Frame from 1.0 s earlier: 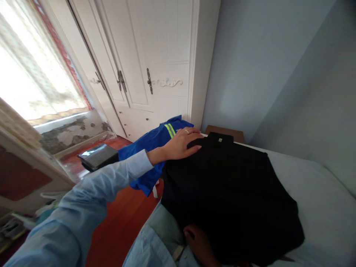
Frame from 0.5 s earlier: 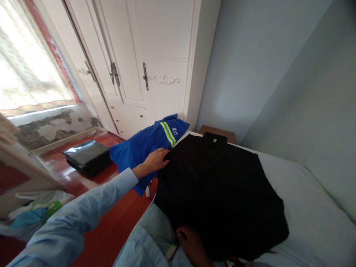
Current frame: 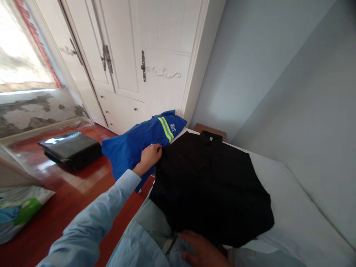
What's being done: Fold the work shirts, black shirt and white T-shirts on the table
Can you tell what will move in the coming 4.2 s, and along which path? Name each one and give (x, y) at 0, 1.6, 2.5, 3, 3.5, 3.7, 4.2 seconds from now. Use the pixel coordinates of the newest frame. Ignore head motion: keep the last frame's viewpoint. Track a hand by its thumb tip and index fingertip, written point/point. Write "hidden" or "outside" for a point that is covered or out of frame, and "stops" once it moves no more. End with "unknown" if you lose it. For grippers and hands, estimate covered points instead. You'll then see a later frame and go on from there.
black collared shirt: (209, 185) (205, 190) (201, 185) (203, 183) (201, 184) (201, 184) (205, 196)
left hand: (160, 149)/(162, 148) (177, 186)/(177, 169) (163, 191)/(162, 191) (154, 208)/(156, 203) (155, 212)/(153, 213) (154, 217)/(151, 220) (152, 189)/(147, 181)
right hand: (184, 259)/(177, 235) (178, 138)/(178, 134) (190, 154)/(188, 142) (242, 243)/(242, 239) (230, 235)/(231, 230) (232, 251)/(232, 246) outside/(285, 255)

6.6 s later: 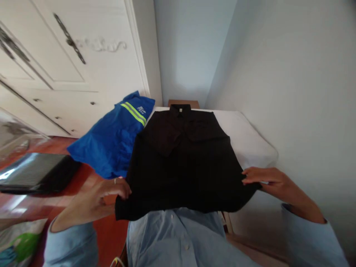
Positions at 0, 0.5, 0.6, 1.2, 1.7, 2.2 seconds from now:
black collared shirt: (182, 163) (185, 161) (188, 156) (183, 130) (183, 133) (182, 134)
left hand: (122, 208)/(125, 202) (118, 191)/(126, 192) (123, 168)/(132, 166) (150, 108)/(149, 112) (154, 107)/(150, 103) (173, 118)/(170, 112)
right hand: (251, 185)/(245, 183) (260, 182)/(257, 179) (262, 164)/(258, 163) (213, 112)/(215, 115) (217, 110)/(218, 110) (182, 114)/(183, 110)

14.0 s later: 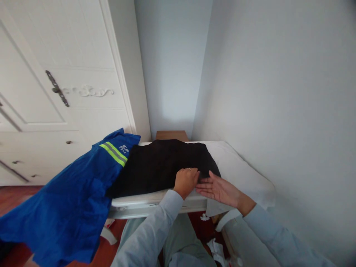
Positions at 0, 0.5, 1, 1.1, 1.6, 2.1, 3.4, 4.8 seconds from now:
black collared shirt: (166, 167) (166, 168) (176, 171) (178, 172) (178, 172) (179, 170) (206, 205) (231, 184)
left hand: (198, 173)/(197, 175) (199, 185)/(200, 183) (118, 205)/(117, 200) (107, 209)/(108, 204) (119, 188)/(118, 189) (134, 172)/(124, 172) (154, 154)/(151, 151) (190, 142)/(188, 141)
right hand: (207, 172)/(200, 182) (217, 154)/(208, 161) unknown

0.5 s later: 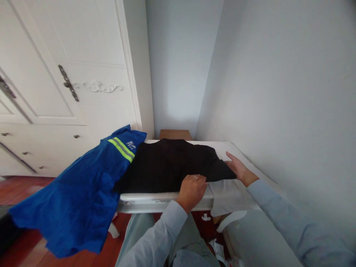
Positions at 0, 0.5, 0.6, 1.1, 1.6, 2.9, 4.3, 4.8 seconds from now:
black collared shirt: (172, 166) (182, 169) (183, 170) (184, 170) (185, 168) (214, 203) (236, 185) (238, 186)
left hand: (206, 184)/(207, 182) (127, 199)/(126, 194) (116, 202)/(117, 197) (128, 182)/(126, 183) (141, 168)/(132, 167) (164, 151)/(160, 148) (196, 141)/(194, 140) (196, 138)/(190, 136)

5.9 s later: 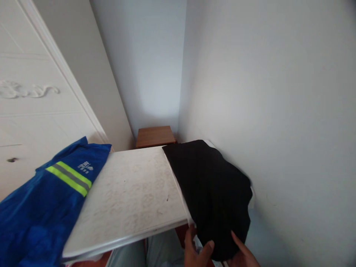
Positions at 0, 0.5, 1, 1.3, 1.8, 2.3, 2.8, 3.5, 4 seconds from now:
black collared shirt: (210, 191) (210, 190) (210, 191) (215, 194) (211, 195) (204, 190) (206, 188) (203, 191) (200, 187)
left hand: (209, 241)/(196, 225) (202, 228)/(188, 219) (204, 226)/(197, 217) (204, 227)/(202, 219) (195, 226)/(195, 228) (183, 229)/(180, 234) (189, 179)/(187, 168) (186, 182)/(190, 174) (169, 162)/(179, 167)
right hand: (228, 231)/(225, 229) (238, 228)/(232, 222) unknown

